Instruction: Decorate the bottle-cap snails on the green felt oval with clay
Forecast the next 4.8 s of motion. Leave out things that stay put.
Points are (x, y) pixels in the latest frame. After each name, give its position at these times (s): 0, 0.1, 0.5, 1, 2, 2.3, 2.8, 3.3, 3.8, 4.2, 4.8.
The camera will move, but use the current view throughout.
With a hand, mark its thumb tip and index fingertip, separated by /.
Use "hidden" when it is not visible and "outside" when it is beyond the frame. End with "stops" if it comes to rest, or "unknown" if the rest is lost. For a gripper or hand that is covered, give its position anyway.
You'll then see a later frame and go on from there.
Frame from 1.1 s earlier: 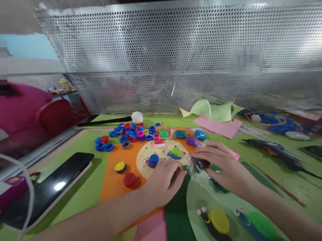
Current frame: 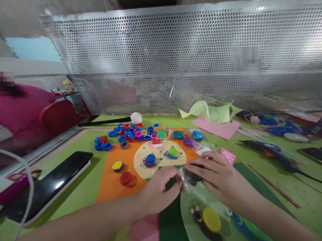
bag of black clay: (191, 175) (191, 176) (190, 177) (190, 178) (191, 176) (198, 187) (198, 183) (198, 180) (197, 185) stops
left hand: (179, 180)/(183, 188) (179, 181)/(183, 189) (182, 184)/(182, 190) (181, 180)/(179, 189) (180, 180)/(174, 190) (181, 184)/(177, 193) (177, 180)/(172, 170) (179, 175)/(171, 145) (180, 178)/(168, 143) stops
right hand: (202, 172)/(186, 167) (203, 171)/(186, 167) (200, 175)/(185, 170) (202, 176)/(185, 171) (203, 178)/(208, 187) (198, 189)/(187, 171) (201, 183)/(190, 174) (199, 185)/(194, 177) (199, 189)/(192, 181) (201, 186)/(192, 177) (199, 189)/(192, 181)

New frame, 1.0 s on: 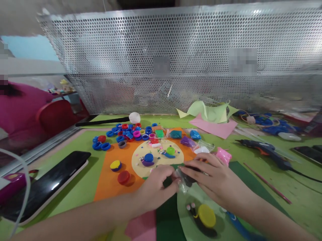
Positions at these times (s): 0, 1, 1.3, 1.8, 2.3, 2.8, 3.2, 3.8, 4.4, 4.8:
bag of black clay: (187, 176) (187, 174) (194, 185) (194, 180) (195, 178) (194, 183) (194, 181) (193, 183) (193, 182) (193, 185)
left hand: (178, 179)/(176, 187) (176, 178)/(171, 188) (177, 182)/(173, 191) (173, 178)/(168, 169) (175, 174)/(168, 145) (177, 176)/(164, 143) (178, 179)/(166, 143) (175, 181)/(165, 145) (177, 178)/(162, 142) (178, 177)/(158, 140)
right hand: (198, 174)/(181, 170) (198, 176)/(203, 184) (194, 187)/(184, 170) (197, 181)/(186, 173) (195, 183)/(190, 176) (195, 187)/(189, 179) (197, 184)/(188, 176) (195, 187)/(189, 180) (196, 184)/(189, 178) (195, 189)/(190, 180)

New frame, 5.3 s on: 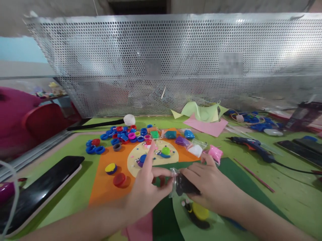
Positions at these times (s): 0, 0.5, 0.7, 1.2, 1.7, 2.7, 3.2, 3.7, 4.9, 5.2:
bag of black clay: (186, 183) (186, 179) (186, 180) (187, 173) (190, 166) (185, 155) stops
tiny piece of black clay: hidden hidden hidden (167, 161) (173, 164) (175, 176) (181, 183) hidden (178, 181) (177, 179)
left hand: (170, 178)/(152, 142) (170, 175)/(158, 142) (170, 175)/(160, 144) (165, 163)/(150, 137) (169, 164)/(160, 145) (174, 173)/(165, 150) (177, 184)/(174, 153) (181, 193)/(176, 157) (177, 180)/(167, 151) (178, 183)/(168, 152)
right hand: (187, 186)/(182, 180) (189, 181)/(183, 175) (188, 181)/(182, 177) (190, 176)/(184, 168) (193, 169)/(188, 163) (196, 154)/(190, 145) (179, 184)/(190, 190) (180, 190)/(184, 198) (186, 176)/(186, 184) (186, 176)/(185, 183)

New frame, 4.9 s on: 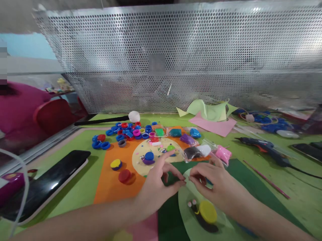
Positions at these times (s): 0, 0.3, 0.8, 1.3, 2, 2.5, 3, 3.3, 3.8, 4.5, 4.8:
tiny piece of black clay: (185, 181) (184, 179) (184, 183) (186, 182) (185, 182) (182, 178) (184, 174) (182, 172) (185, 176) stops
left hand: (184, 180)/(173, 149) (185, 182)/(175, 150) (187, 186)/(180, 152) (185, 184)/(179, 151) (182, 184)/(182, 161) (182, 178)/(179, 160) (175, 163)/(175, 151) (180, 172)/(177, 151) (187, 178)/(175, 149) (188, 180)/(176, 150) (186, 177)/(176, 150)
right hand: (193, 175)/(193, 184) (194, 175)/(192, 183) (190, 181)/(191, 191) (195, 169)/(195, 178) (194, 172)/(193, 178) (193, 173)/(194, 180) (194, 174)/(186, 177) (193, 177)/(183, 178) (197, 177)/(187, 182) stops

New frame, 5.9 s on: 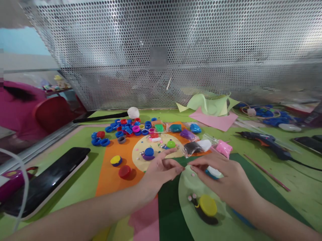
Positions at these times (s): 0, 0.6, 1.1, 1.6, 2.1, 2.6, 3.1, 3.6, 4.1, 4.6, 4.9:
tiny piece of black clay: (184, 168) (183, 167) (183, 167) (184, 170) (185, 172) (185, 172) (185, 175) (185, 176) (184, 169) (184, 172) (183, 172)
left hand: (184, 166)/(176, 145) (181, 161)/(179, 149) (184, 166)/(179, 150) (185, 168)/(180, 150) (188, 171)/(176, 146) (188, 172)/(176, 147) (188, 174)/(173, 146) (188, 176)/(174, 147) (189, 170)/(180, 151) (188, 172)/(181, 151) (186, 172)/(178, 150)
right hand: (197, 166)/(191, 168) (196, 166)/(190, 169) (195, 166)/(189, 168) (194, 166)/(201, 178) (195, 167)/(196, 172) (195, 163)/(193, 168) (195, 162)/(193, 168) (195, 163)/(194, 169) (193, 167)/(186, 167) (191, 173)/(185, 178) (192, 174)/(186, 176)

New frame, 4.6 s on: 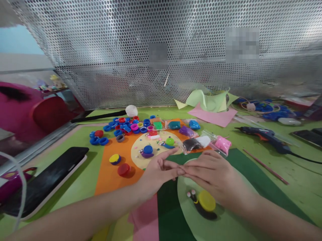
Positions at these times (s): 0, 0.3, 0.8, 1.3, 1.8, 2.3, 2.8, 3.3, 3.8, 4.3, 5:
tiny piece of black clay: (182, 169) (181, 169) (182, 170) (183, 166) (180, 160) (182, 167) (184, 170) (181, 164) (184, 169) (183, 167) (184, 174)
left hand: (186, 169)/(179, 148) (184, 168)/(176, 147) (181, 166)/(168, 143) (180, 162)/(166, 142) (180, 157)/(170, 143) (183, 165)/(176, 147) (183, 166)/(172, 145) (180, 160)/(172, 144) (184, 167)/(176, 149) (183, 167)/(176, 149) (186, 172)/(177, 151)
right hand: (190, 170)/(183, 175) (190, 170)/(184, 173) (189, 170)/(184, 175) (192, 167)/(187, 171) (191, 162)/(186, 161) (187, 168)/(184, 169) (191, 170)/(186, 173) (195, 155)/(188, 155) (190, 159)/(188, 164) (191, 158)/(187, 163) (190, 161)/(185, 162)

